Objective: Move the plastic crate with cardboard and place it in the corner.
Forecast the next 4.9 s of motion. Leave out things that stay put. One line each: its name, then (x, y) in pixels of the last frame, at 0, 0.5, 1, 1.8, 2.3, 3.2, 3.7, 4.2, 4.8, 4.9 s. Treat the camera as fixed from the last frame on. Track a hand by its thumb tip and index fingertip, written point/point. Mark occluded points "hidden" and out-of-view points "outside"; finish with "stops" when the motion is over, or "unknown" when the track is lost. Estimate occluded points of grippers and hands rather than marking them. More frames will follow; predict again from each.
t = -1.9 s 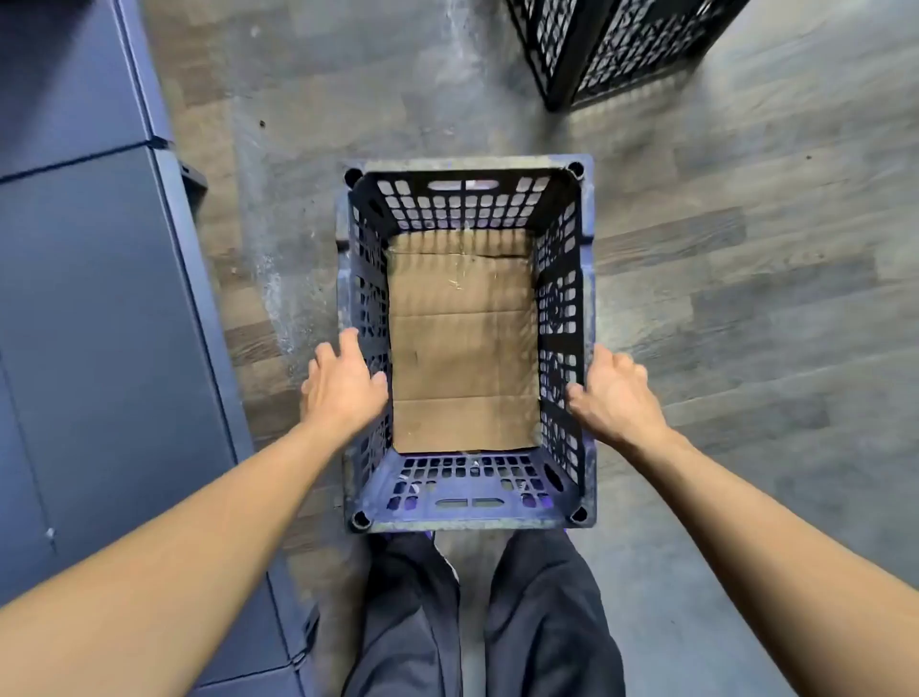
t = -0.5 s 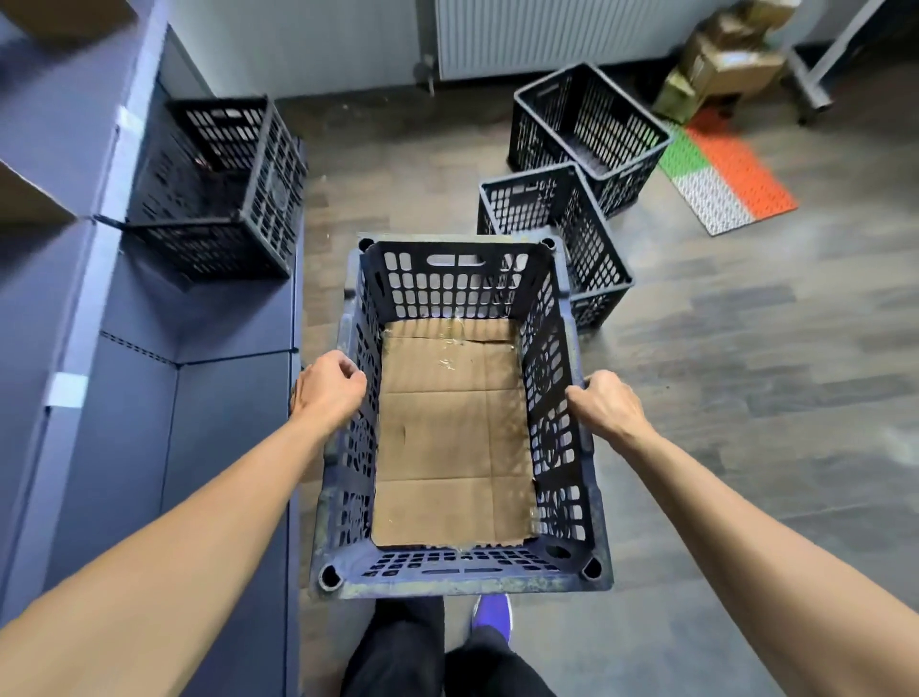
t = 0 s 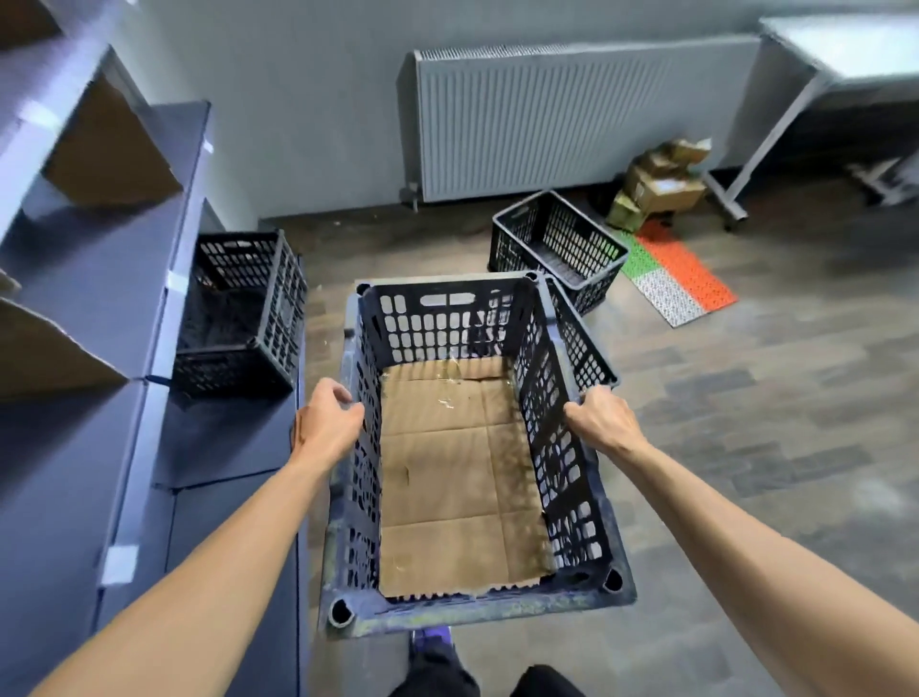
dark blue plastic crate with cardboard: (462, 453) (422, 369) (420, 281) (352, 175) (358, 136) (368, 77) (342, 64) (331, 63) (330, 97) (328, 106)
left hand: (354, 403)/(349, 401) (305, 324)/(296, 313) (308, 248)/(311, 246) (262, 145)/(251, 128) (278, 112)/(266, 100) (297, 59)/(293, 53) (279, 59)/(273, 46) (276, 71)/(273, 60) (296, 119)/(300, 124) (297, 129)/(301, 135)
right hand: (577, 414)/(581, 421) (541, 314)/(540, 314) (514, 231)/(519, 232) (439, 134)/(444, 143) (428, 100)/(434, 109) (423, 48)/(427, 58) (393, 37)/(396, 47) (362, 38)/(362, 45) (341, 67)/(342, 75) (339, 75)/(339, 83)

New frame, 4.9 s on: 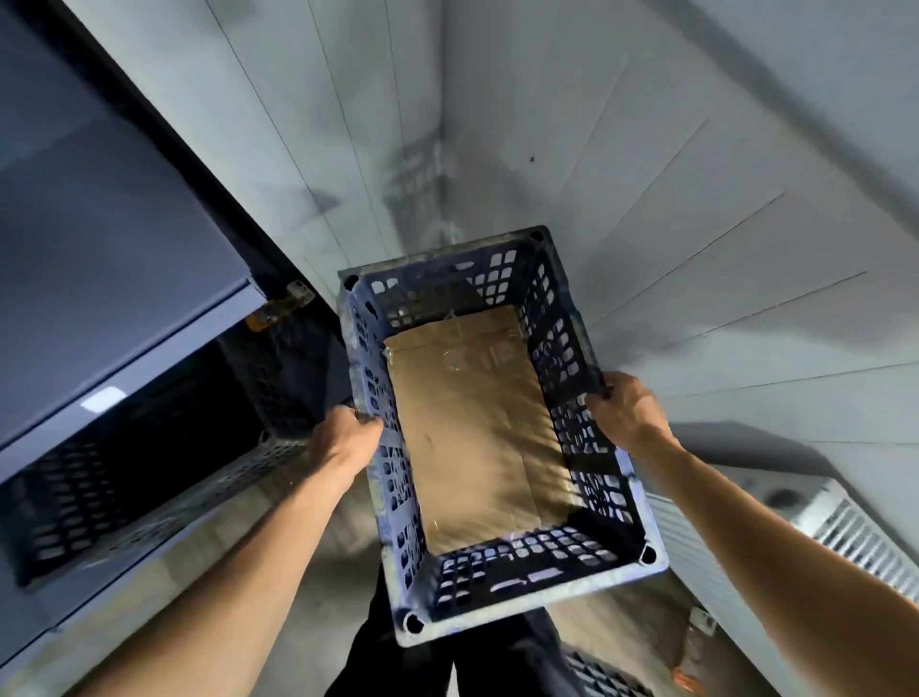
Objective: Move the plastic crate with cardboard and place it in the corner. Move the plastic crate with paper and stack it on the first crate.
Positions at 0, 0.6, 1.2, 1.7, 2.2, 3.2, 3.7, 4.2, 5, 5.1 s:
dark blue plastic crate with cardboard: (485, 431) (474, 417) (481, 402) (479, 400) (492, 393) (493, 381) stops
left hand: (380, 417)/(371, 436) (407, 423)/(404, 436) (448, 423)/(428, 431) (462, 419)/(449, 404) (445, 438)/(452, 417) (468, 457)/(474, 446) (480, 474)/(484, 460) (509, 510)/(519, 494) outside outside
right hand: (590, 395)/(585, 388) (538, 388)/(541, 387) (534, 374)/(542, 364) (532, 419)/(535, 422) (483, 470)/(488, 466) (496, 493)/(500, 487) (498, 500)/(501, 488) (526, 541)/(533, 524) outside outside

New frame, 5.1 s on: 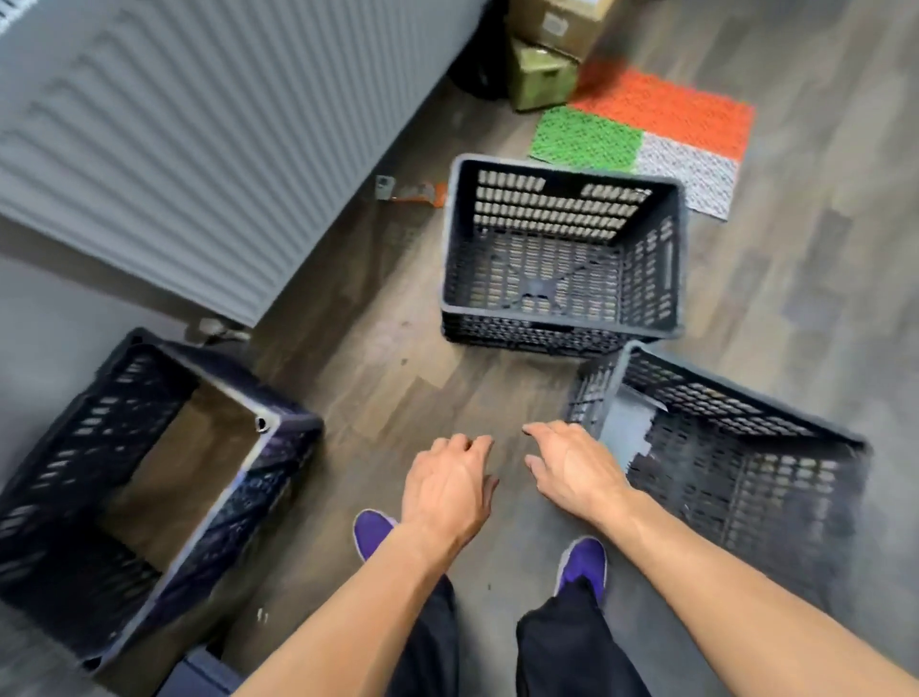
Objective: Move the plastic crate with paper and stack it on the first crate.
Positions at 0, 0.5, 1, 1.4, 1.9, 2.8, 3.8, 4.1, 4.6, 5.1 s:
dark gray plastic crate with paper: (718, 467) (718, 467) (718, 467) (718, 467) (712, 466) (707, 473) (733, 483) (752, 474) (771, 448) (650, 492)
left hand: (499, 470)/(489, 432) (659, 525)/(641, 483) (629, 495)/(610, 452) (602, 487)/(599, 438) (597, 461)/(598, 416) (598, 464)/(590, 446) (641, 484)/(636, 485) (654, 496)/(632, 500) (645, 537)/(647, 559) (447, 630)/(442, 632)
right hand: (529, 451)/(526, 419) (741, 538)/(732, 510) (704, 571)/(699, 563) (643, 539)/(638, 555) (717, 539)/(718, 539) (668, 562)/(676, 577) (677, 568)/(674, 565) (728, 581)/(712, 576) (783, 607)/(771, 597) outside/(629, 692)

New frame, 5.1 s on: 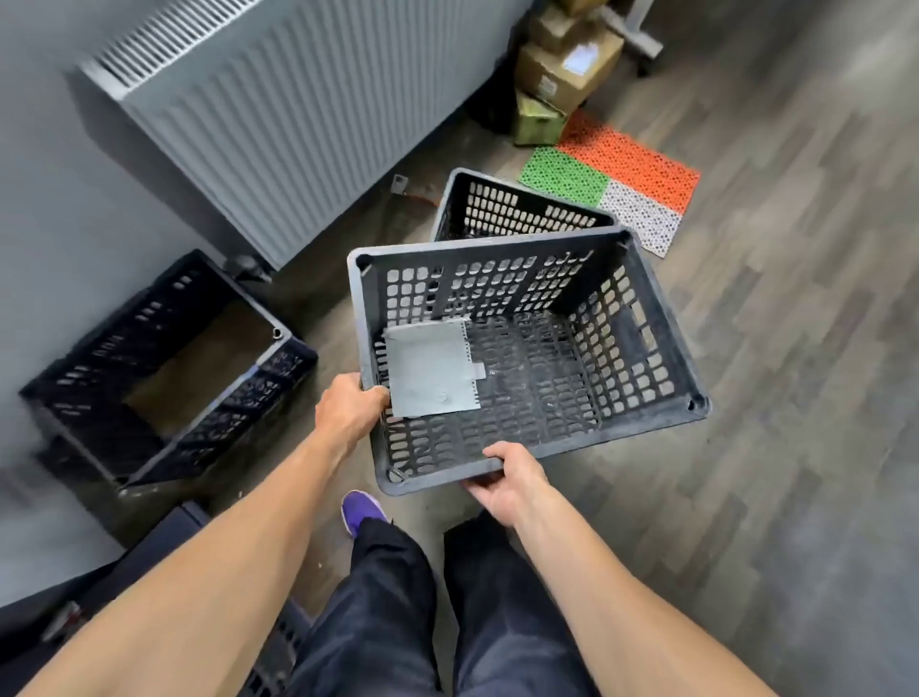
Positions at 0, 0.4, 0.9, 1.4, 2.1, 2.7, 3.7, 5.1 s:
dark gray plastic crate with paper: (510, 359) (356, 318) (192, 321) (115, 332) (85, 341) (74, 351) (70, 352) (61, 336)
left hand: (386, 391)/(383, 397) (222, 392)/(208, 406) (73, 437)/(79, 442) (21, 468)/(29, 476) outside/(7, 468) outside (27, 505)/(7, 532) (24, 450)/(57, 485)
right hand: (479, 458)/(476, 455) (344, 433)/(351, 429) (213, 438)/(209, 430) (169, 429)/(159, 422) (120, 438)/(112, 437) (99, 450)/(100, 461) (145, 376)/(170, 362) (177, 365)/(163, 370)

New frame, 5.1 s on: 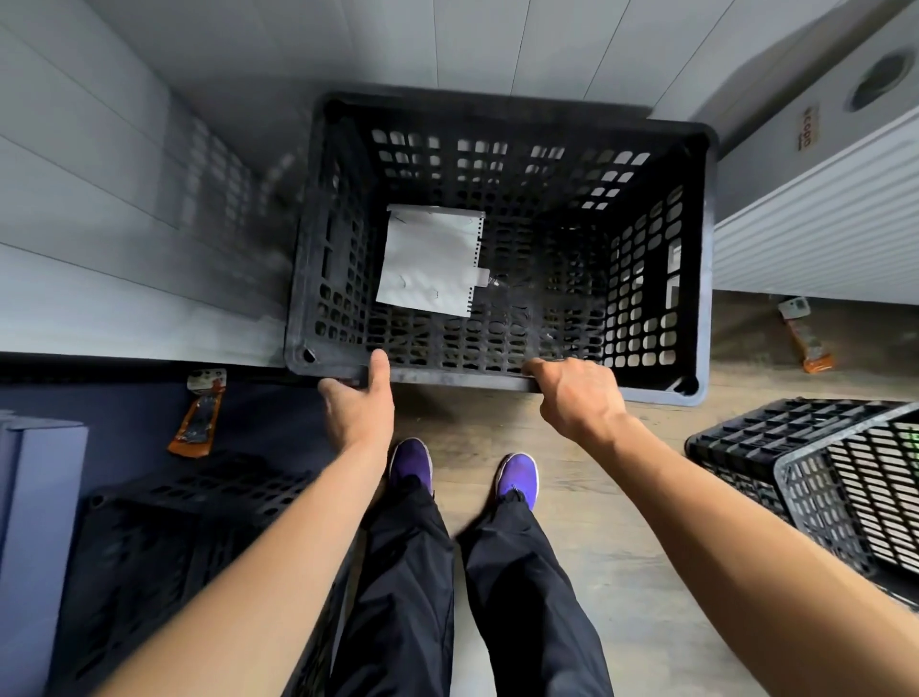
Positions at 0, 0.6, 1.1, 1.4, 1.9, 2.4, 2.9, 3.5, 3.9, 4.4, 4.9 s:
dark gray plastic crate with paper: (503, 251) (504, 257) (493, 265) (474, 263) (480, 254) (481, 253) (489, 257) (495, 248) (494, 249) (489, 258) (408, 225)
left hand: (378, 342)/(357, 384) (425, 373)/(422, 364) (391, 366)/(399, 358) (381, 370)/(386, 360) (391, 356)/(393, 352) (396, 349)/(393, 355) (392, 363)/(402, 355) (421, 360)/(407, 363) (433, 361)/(427, 351) (444, 373)/(436, 323) (571, 449)/(588, 399)
right hand: (556, 387)/(529, 363) (585, 389)/(565, 376) (575, 385)/(564, 369) (564, 380)/(550, 359) (568, 365)/(562, 353) (574, 361)/(564, 350) (578, 377)/(570, 363) (572, 368)/(564, 355) (561, 368)/(567, 363) (576, 387)/(581, 356) (641, 478)/(646, 418)

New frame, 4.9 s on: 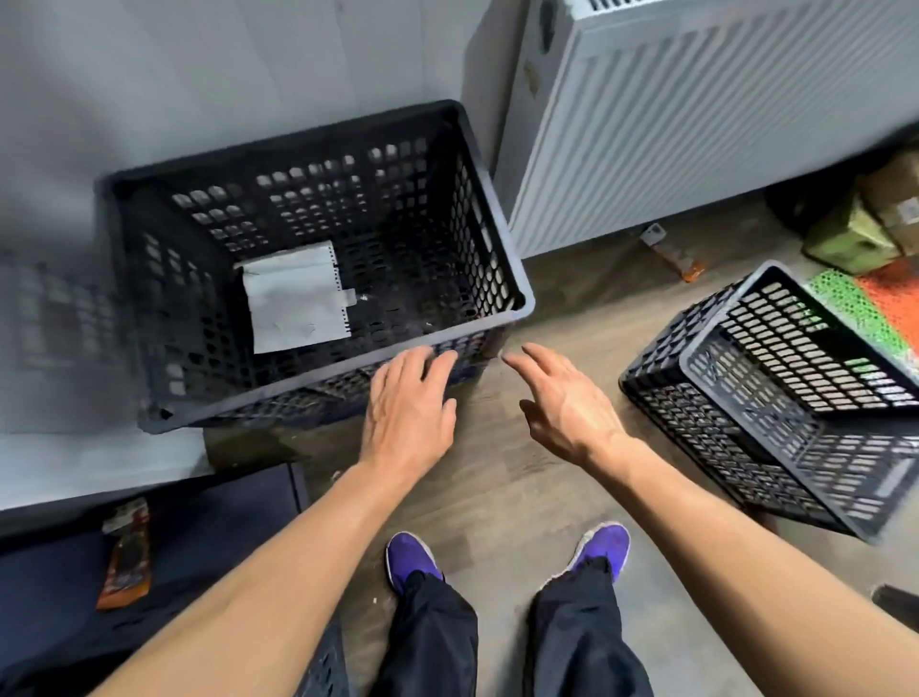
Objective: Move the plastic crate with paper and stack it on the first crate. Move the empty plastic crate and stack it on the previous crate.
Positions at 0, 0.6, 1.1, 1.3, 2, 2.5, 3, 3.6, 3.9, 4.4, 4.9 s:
empty black plastic crate: (790, 402) (790, 402) (790, 402) (790, 402) (794, 391) (799, 394) (800, 420) outside outside outside (671, 384)
left hand: (451, 405)/(446, 354) (720, 476)/(727, 435) (764, 466)/(775, 438) (745, 432)/(762, 410) (698, 392)/(703, 396) (712, 392)/(715, 388) (743, 415)/(731, 399) (866, 473)/(868, 443) outside outside outside
right hand: (528, 406)/(511, 352) (798, 481)/(781, 445) (851, 520)/(841, 491) (827, 503)/(824, 476) (768, 464)/(760, 443) (783, 461)/(776, 458) (823, 482)/(814, 480) outside outside outside outside

